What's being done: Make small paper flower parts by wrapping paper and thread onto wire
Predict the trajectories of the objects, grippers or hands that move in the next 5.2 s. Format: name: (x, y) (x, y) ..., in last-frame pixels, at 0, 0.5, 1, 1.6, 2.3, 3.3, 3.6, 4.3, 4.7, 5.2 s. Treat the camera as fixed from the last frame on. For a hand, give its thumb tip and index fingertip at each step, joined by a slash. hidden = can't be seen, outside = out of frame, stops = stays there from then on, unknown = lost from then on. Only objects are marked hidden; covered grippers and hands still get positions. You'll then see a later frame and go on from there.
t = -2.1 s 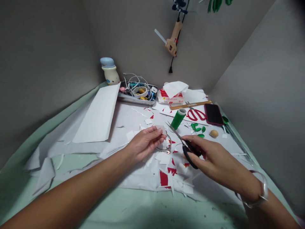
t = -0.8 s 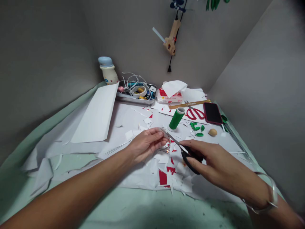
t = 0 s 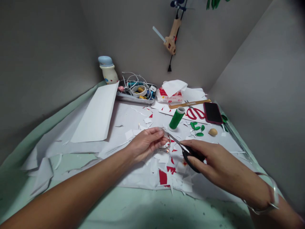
small white paper petal: (165, 133) (166, 134) (166, 136) (166, 139) (168, 142) (167, 142) (167, 140) (166, 137) stops
left hand: (164, 133)/(164, 134) (166, 134)/(165, 137) (167, 136)/(165, 138) (168, 137)/(167, 142) (171, 140)/(169, 145) (171, 140)/(170, 144) (169, 139)/(167, 142) (167, 137)/(167, 139) (169, 139)/(168, 142) (169, 140)/(169, 143)
right hand: (190, 158)/(177, 146) (190, 158)/(178, 147) (191, 158)/(179, 147) (193, 156)/(185, 149) (186, 158)/(179, 151) (188, 156)/(181, 153) (189, 156)/(181, 152) (191, 157)/(182, 148) (190, 160)/(182, 154) (191, 161)/(181, 154)

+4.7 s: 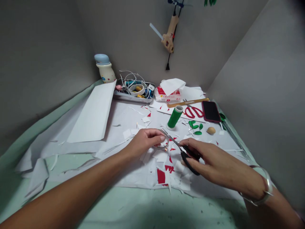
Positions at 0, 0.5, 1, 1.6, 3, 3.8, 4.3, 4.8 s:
black-handled scissors: (181, 148) (181, 148) (181, 148) (181, 148) (170, 140) (169, 141) (167, 142) (166, 142)
small white paper petal: (165, 135) (165, 136) (165, 136) (165, 136) (163, 136) (157, 129) (159, 131) (160, 133)
left hand: (166, 138)/(166, 141) (166, 139)/(167, 141) (167, 140)/(167, 142) (167, 140)/(167, 141) (166, 140)/(164, 132) (162, 131)/(161, 129) (163, 132)/(161, 134) (165, 135)/(161, 135)
right hand: (188, 159)/(179, 153) (189, 160)/(179, 153) (189, 160)/(179, 153) (189, 161)/(180, 154) (167, 146)/(168, 133) (165, 151)/(167, 137) (163, 154)/(165, 139) (163, 155)/(164, 140)

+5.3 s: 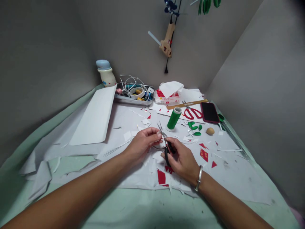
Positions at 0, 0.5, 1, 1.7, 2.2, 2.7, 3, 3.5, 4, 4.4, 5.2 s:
small white paper petal: (159, 133) (158, 132) (156, 129) (154, 128) stops
left hand: (165, 135)/(160, 136) (163, 133)/(160, 133) (160, 130)/(157, 127) (158, 130)/(154, 125) stops
right hand: (165, 155)/(164, 141) (166, 154)/(164, 142) (167, 154)/(164, 141) (169, 150)/(167, 140) (167, 152)/(165, 140) (167, 153)/(165, 140) stops

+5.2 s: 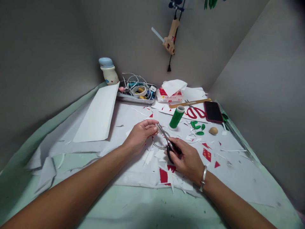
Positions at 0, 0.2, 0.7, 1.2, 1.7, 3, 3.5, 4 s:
black-handled scissors: (169, 142) (169, 142) (168, 142) (169, 143) (173, 140) (169, 142) (169, 142) (176, 137)
small white paper petal: (157, 126) (157, 126) (157, 127) (157, 127) (157, 129) (160, 130) (160, 131) (162, 135)
left hand: (159, 129)/(158, 124) (159, 129)/(159, 124) (160, 129)/(158, 124) (159, 129)/(158, 125) (160, 130)/(158, 126) (164, 134)/(161, 128) (164, 134)/(160, 128) (165, 138)/(164, 131)
right hand: (171, 153)/(167, 140) (171, 153)/(167, 140) (171, 153)/(167, 140) (172, 153)/(167, 141) (172, 149)/(171, 139) (170, 153)/(167, 141) (171, 154)/(167, 141) (171, 145)/(173, 135)

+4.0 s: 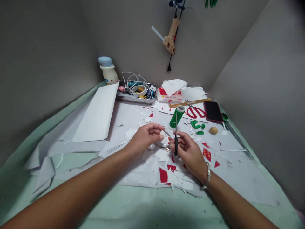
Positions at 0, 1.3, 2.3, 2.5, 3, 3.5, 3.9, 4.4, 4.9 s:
black-handled scissors: (176, 137) (180, 135) (178, 140) (175, 139) (171, 141) stops
small white paper petal: (163, 134) (169, 142) (159, 131) stops
left hand: (165, 137)/(164, 131) (171, 143)/(171, 143) (166, 133)/(163, 133) (165, 134)/(162, 132) (162, 132)/(163, 127) (162, 133)/(163, 125) (163, 135)/(164, 126) stops
right hand: (171, 145)/(173, 134) (173, 143)/(176, 132) (174, 144)/(173, 135) (173, 146)/(172, 137) (171, 150)/(169, 139) (172, 151)/(169, 138) stops

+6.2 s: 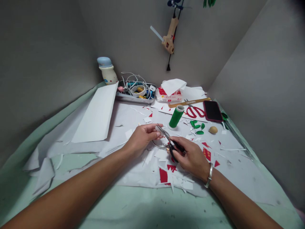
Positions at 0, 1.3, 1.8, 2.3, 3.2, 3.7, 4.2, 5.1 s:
black-handled scissors: (171, 142) (171, 142) (171, 143) (178, 138) (177, 143) (177, 135) (177, 140) (179, 137)
small white paper petal: (158, 129) (158, 130) (158, 131) (157, 129) (160, 137) (164, 136) (173, 147) (175, 142)
left hand: (162, 134)/(164, 126) (162, 135)/(164, 127) (160, 135)/(163, 126) (159, 130)/(161, 128) (162, 131)/(163, 135) (169, 139)/(164, 141) (168, 134)/(169, 130) (171, 141)/(172, 142)
right hand: (174, 151)/(168, 139) (175, 151)/(169, 140) (176, 151)/(169, 140) (177, 143)/(174, 136) (186, 144)/(170, 148) (175, 147)/(173, 135) (173, 156)/(170, 141) (175, 149)/(172, 137)

